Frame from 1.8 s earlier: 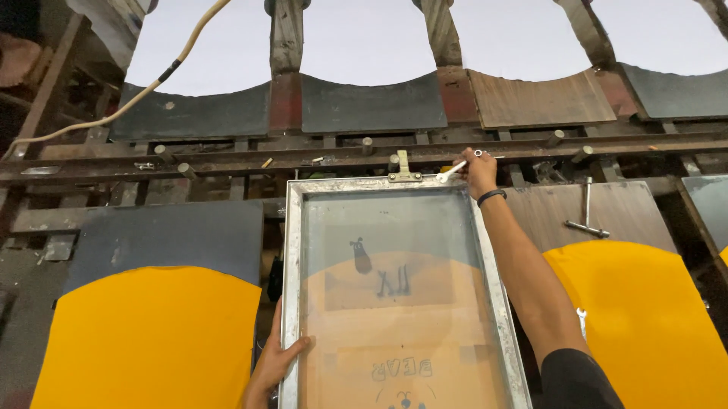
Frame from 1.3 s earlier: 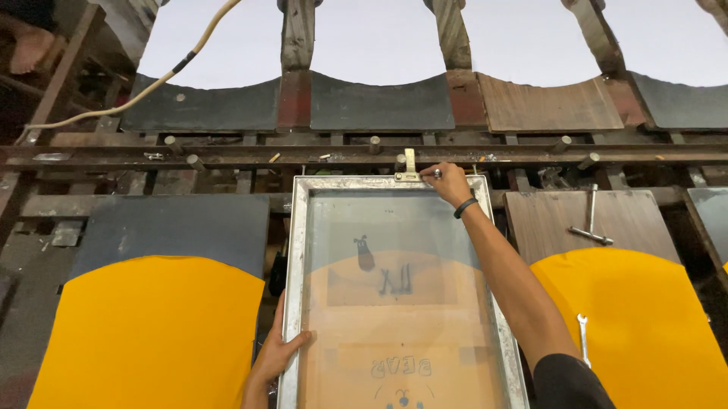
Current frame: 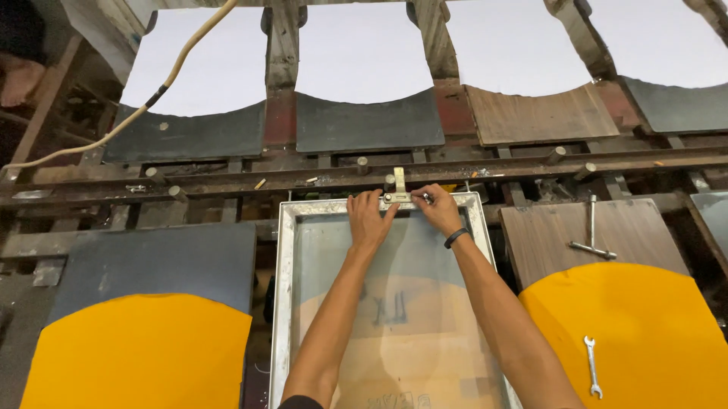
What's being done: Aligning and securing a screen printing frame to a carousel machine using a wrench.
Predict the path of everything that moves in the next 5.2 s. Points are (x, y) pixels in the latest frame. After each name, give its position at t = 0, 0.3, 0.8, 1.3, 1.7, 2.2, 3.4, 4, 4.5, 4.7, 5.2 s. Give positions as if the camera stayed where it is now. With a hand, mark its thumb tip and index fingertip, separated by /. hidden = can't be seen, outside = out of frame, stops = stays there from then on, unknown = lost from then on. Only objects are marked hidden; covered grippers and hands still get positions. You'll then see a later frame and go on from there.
aluminium screen printing frame: (392, 343) (391, 341) (391, 339) (391, 339) (391, 342) (391, 342) (390, 340) (389, 333) (389, 331) (387, 325) (383, 323)
silver combination wrench: (427, 198) (425, 197) (428, 197) (426, 196) (427, 198) (427, 198) (474, 196) (436, 211) (442, 196) (435, 191) (437, 199)
left hand: (400, 205)/(382, 192) (396, 194)/(387, 197) (402, 201)/(387, 194) (396, 201)/(390, 194) (395, 198)/(390, 197) (400, 201)/(391, 198) (408, 190)/(387, 189) stops
right hand: (411, 199)/(412, 194) (410, 200)/(413, 190) (414, 200)/(415, 194) (412, 202)/(416, 192) (414, 201)/(415, 194) (413, 201)/(414, 194) (480, 190)/(476, 193) (433, 213)/(429, 215) (438, 194)/(453, 204) (434, 191)/(452, 195) (433, 197)/(452, 212)

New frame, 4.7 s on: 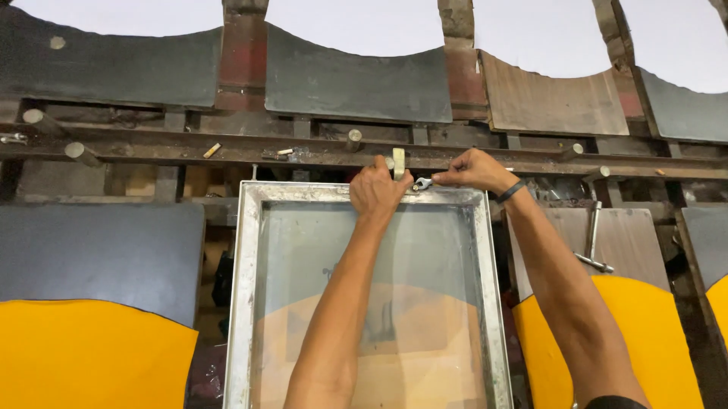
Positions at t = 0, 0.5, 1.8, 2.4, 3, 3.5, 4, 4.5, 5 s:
aluminium screen printing frame: (369, 339) (365, 339) (383, 355) (380, 357) (383, 357) (380, 359) (386, 363) (381, 351) (384, 337)
silver combination wrench: (438, 181) (437, 190) (409, 185) (363, 195) (417, 188) (396, 207) (410, 214) (448, 195) (454, 171)
left hand: (407, 174)/(382, 171) (405, 173)/(382, 172) (376, 189)/(365, 164) (364, 185)/(363, 166) (383, 196)/(366, 166) (375, 192)/(365, 165) (402, 181)/(371, 167) (415, 179)/(382, 173) (412, 179)/(381, 174)
right hand: (436, 180)/(457, 188) (433, 187)/(452, 206) (406, 181)/(419, 182) (365, 193)/(360, 200) (420, 188)/(421, 183) (399, 209)/(399, 206) (415, 208)/(405, 217) (443, 195)/(447, 191) (455, 177)/(454, 174)

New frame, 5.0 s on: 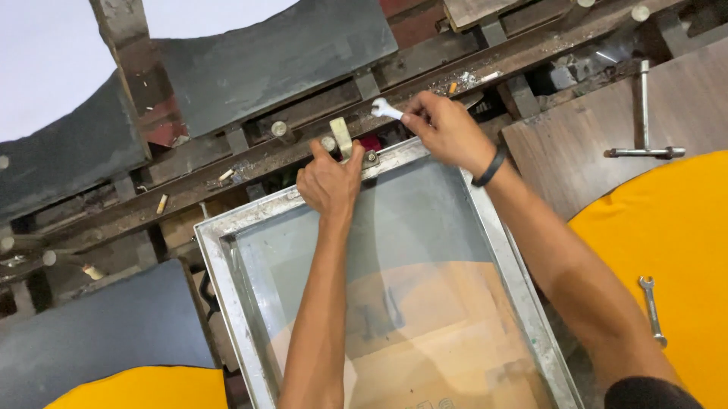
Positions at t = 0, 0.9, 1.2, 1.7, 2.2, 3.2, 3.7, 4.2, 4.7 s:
aluminium screen printing frame: (381, 327) (385, 333) (377, 326) (370, 331) (368, 330) (388, 349) (386, 349) (392, 334) (394, 371)
silver combination wrench: (402, 116) (399, 146) (391, 140) (395, 154) (379, 174) (355, 165) (349, 184) (393, 108) (385, 113)
left hand: (358, 144)/(325, 153) (360, 143)/(326, 151) (353, 141)/(325, 148) (353, 140)/(323, 146) (351, 138)/(323, 146) (314, 175)/(295, 151) (316, 176)/(297, 150) (319, 181)/(298, 152) outside
right hand: (404, 123)/(403, 119) (399, 149)/(407, 151) (381, 145)/(401, 145) (386, 152)/(415, 165) (380, 171)/(375, 187) (353, 166)/(365, 170) (350, 185)/(351, 196) (400, 108)/(393, 103) (558, 380)/(570, 337)

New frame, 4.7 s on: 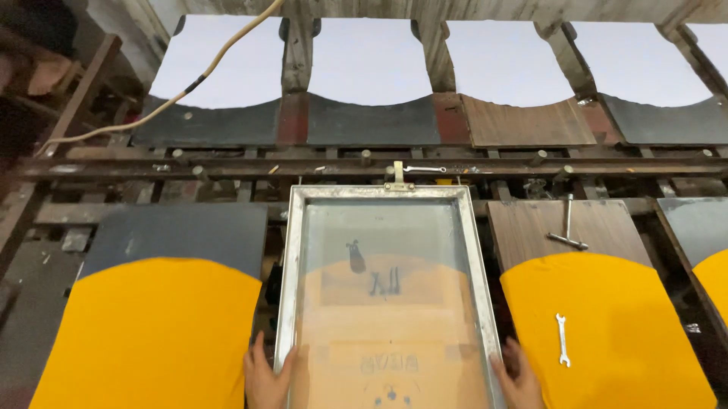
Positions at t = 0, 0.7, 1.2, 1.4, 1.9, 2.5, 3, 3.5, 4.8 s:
aluminium screen printing frame: (387, 320) (394, 360) (386, 338) (385, 343) (389, 341) (390, 355) (391, 355) (393, 344) (390, 339)
left hand: (294, 351)/(258, 331) outside outside outside (306, 368)/(294, 352) (292, 387)/(286, 364) (281, 387)/(277, 363) (294, 379)/(288, 353) (292, 385)/(285, 359)
right hand: (495, 358)/(508, 339) outside outside/(505, 400) outside/(501, 398) (487, 375)/(490, 350) (491, 379)/(499, 354) (498, 383)/(496, 385) (509, 384)/(497, 383) (495, 380)/(503, 351)

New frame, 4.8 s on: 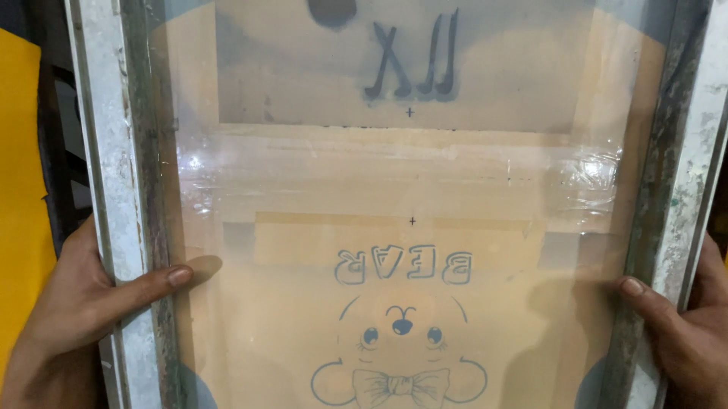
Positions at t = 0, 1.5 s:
left hand: (186, 270)/(173, 217) (174, 277)/(152, 240)

